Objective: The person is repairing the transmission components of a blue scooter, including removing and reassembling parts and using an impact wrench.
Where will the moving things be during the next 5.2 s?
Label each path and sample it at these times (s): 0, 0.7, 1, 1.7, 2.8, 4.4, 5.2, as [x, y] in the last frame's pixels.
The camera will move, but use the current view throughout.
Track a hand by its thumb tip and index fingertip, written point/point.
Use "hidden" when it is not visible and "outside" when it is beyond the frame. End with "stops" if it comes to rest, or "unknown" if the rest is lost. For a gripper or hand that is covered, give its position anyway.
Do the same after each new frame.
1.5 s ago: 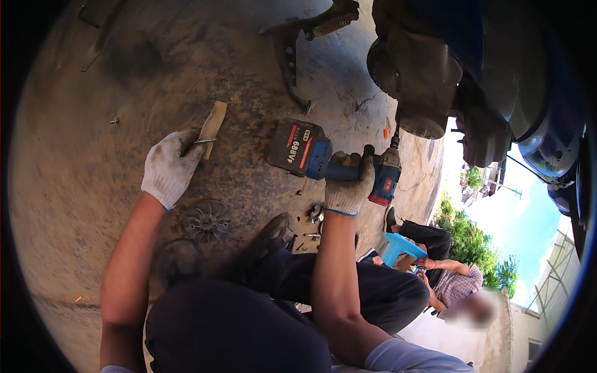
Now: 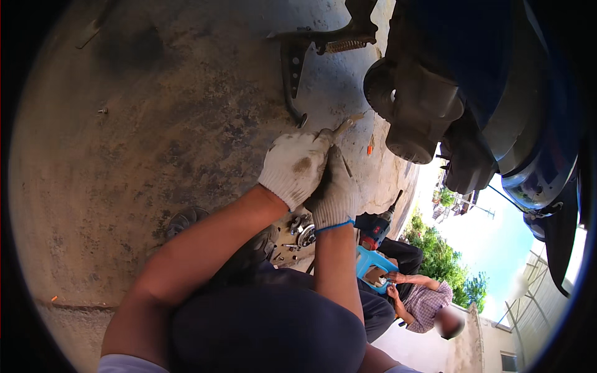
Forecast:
blue cordless impact wrench: [375, 227] [375, 227] [375, 227] [375, 227] [375, 227] [367, 178] [363, 172]
flat tan metal bracket: [345, 126] [351, 95] [374, 89] [382, 79] hidden hidden hidden
left hand: [323, 156]/[328, 138] [360, 115]/[356, 103] [375, 103]/[377, 94] [384, 93]/[387, 90] [380, 85]/[386, 84] [371, 82]/[373, 83] [367, 81]/[374, 82]
right hand: [341, 152]/[327, 143] [371, 126]/[366, 117] [384, 122]/[378, 115] [391, 104]/[386, 98] [385, 106]/[379, 92] [348, 166]/[342, 168] [343, 158]/[341, 159]

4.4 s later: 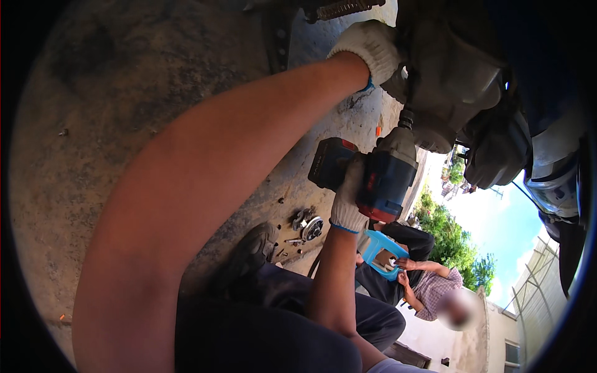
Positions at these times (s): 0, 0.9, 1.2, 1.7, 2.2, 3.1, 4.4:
blue cordless impact wrench: [378, 177] [373, 171] [375, 167] [364, 172] [348, 210] [330, 244] [342, 245]
left hand: [380, 55]/[382, 57] [375, 53]/[383, 54] [377, 53]/[382, 54] [360, 64]/[368, 60] [79, 140]/[72, 122] [336, 88]/[339, 82] [364, 84]/[363, 78]
right hand: [355, 157]/[348, 158] [349, 147]/[346, 148] [354, 144]/[354, 143] [338, 151]/[370, 132] [327, 183]/[357, 168] [292, 231]/[308, 213] [305, 230]/[316, 214]

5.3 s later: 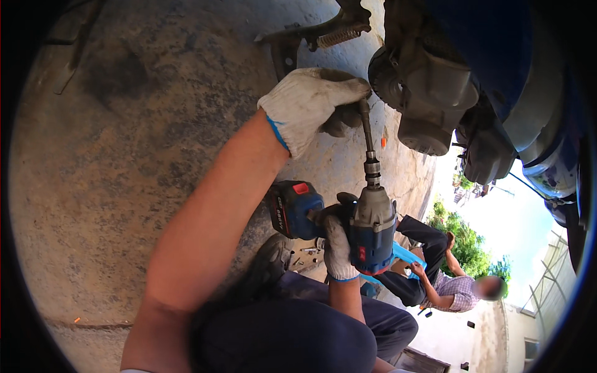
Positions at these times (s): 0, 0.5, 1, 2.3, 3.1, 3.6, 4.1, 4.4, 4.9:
blue cordless impact wrench: [354, 226] [355, 207] [369, 183] [364, 186] [364, 208] [363, 208] [369, 213] [370, 214] [373, 219]
left hand: [365, 83]/[367, 95] [380, 90]/[380, 97] [353, 102]/[373, 90] [392, 115]/[388, 104] [311, 76]/[311, 65] [299, 78]/[302, 70] [383, 95]/[383, 95] [389, 90]/[392, 94] [400, 118]/[403, 121]
right hand: [325, 217]/[339, 197] [333, 195]/[350, 177] [340, 164]/[363, 149] [330, 166]/[353, 144] [350, 198]/[362, 187] [354, 198]/[370, 186] [345, 203]/[367, 185] [341, 200]/[361, 186] [346, 205]/[358, 189]

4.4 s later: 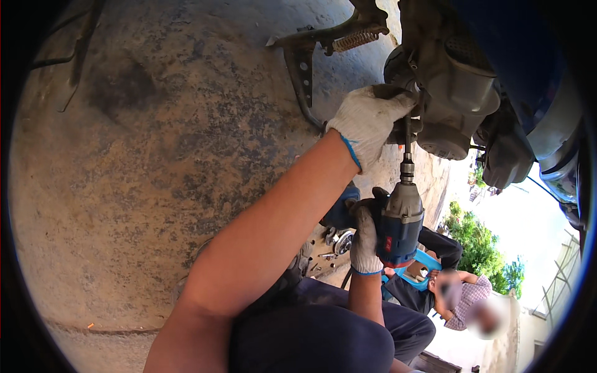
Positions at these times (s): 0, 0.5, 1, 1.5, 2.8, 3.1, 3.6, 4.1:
blue cordless impact wrench: [389, 221] [391, 227] [390, 229] [390, 226] [398, 226] [396, 224] [397, 226] [403, 199]
left hand: [409, 96]/[412, 100] [420, 124]/[423, 127] [417, 157]/[420, 153] [380, 83]/[396, 67] [433, 140]/[434, 135] [428, 130]/[427, 135] [425, 135]/[425, 136] [400, 120]/[406, 109]
right hand: [360, 208]/[380, 192] [364, 213]/[377, 196] [365, 221]/[380, 200] [368, 222]/[380, 202] [369, 217]/[382, 194] [367, 213]/[377, 193] [367, 219]/[376, 198] [377, 185]/[393, 175]

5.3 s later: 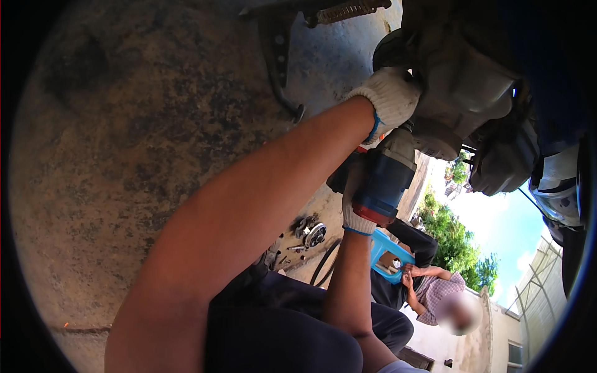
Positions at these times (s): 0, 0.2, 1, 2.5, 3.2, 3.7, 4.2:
blue cordless impact wrench: [382, 182] [387, 185] [377, 179] [354, 229] [352, 230] [359, 226] [379, 208]
left hand: [404, 98]/[413, 92] [400, 103]/[406, 97] [395, 71]/[397, 64] [338, 68]/[346, 71] [347, 85]/[346, 86] [373, 99]/[357, 87] [382, 95]/[387, 79]
right hand: [357, 158]/[379, 145] [354, 153]/[371, 141] [346, 151]/[374, 135] [325, 220]/[328, 212] [319, 225]/[319, 217] [339, 227]/[344, 189] [353, 195]/[356, 172]

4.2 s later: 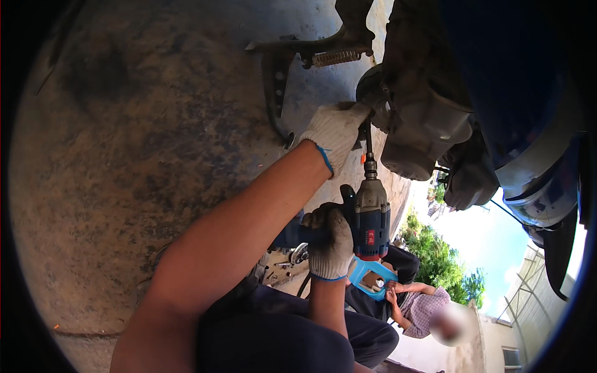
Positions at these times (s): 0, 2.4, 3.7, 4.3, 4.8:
blue cordless impact wrench: [359, 222] [339, 197] [347, 196] [350, 196] [351, 199]
left hand: [362, 126]/[367, 112] [395, 118]/[390, 116] [386, 133]/[399, 116] [390, 138]/[397, 128] [382, 144]/[388, 126]
right hand: [336, 211]/[339, 192] [354, 211]/[346, 188] [325, 180]/[345, 162] [328, 161]/[348, 143] [326, 173]/[346, 156]

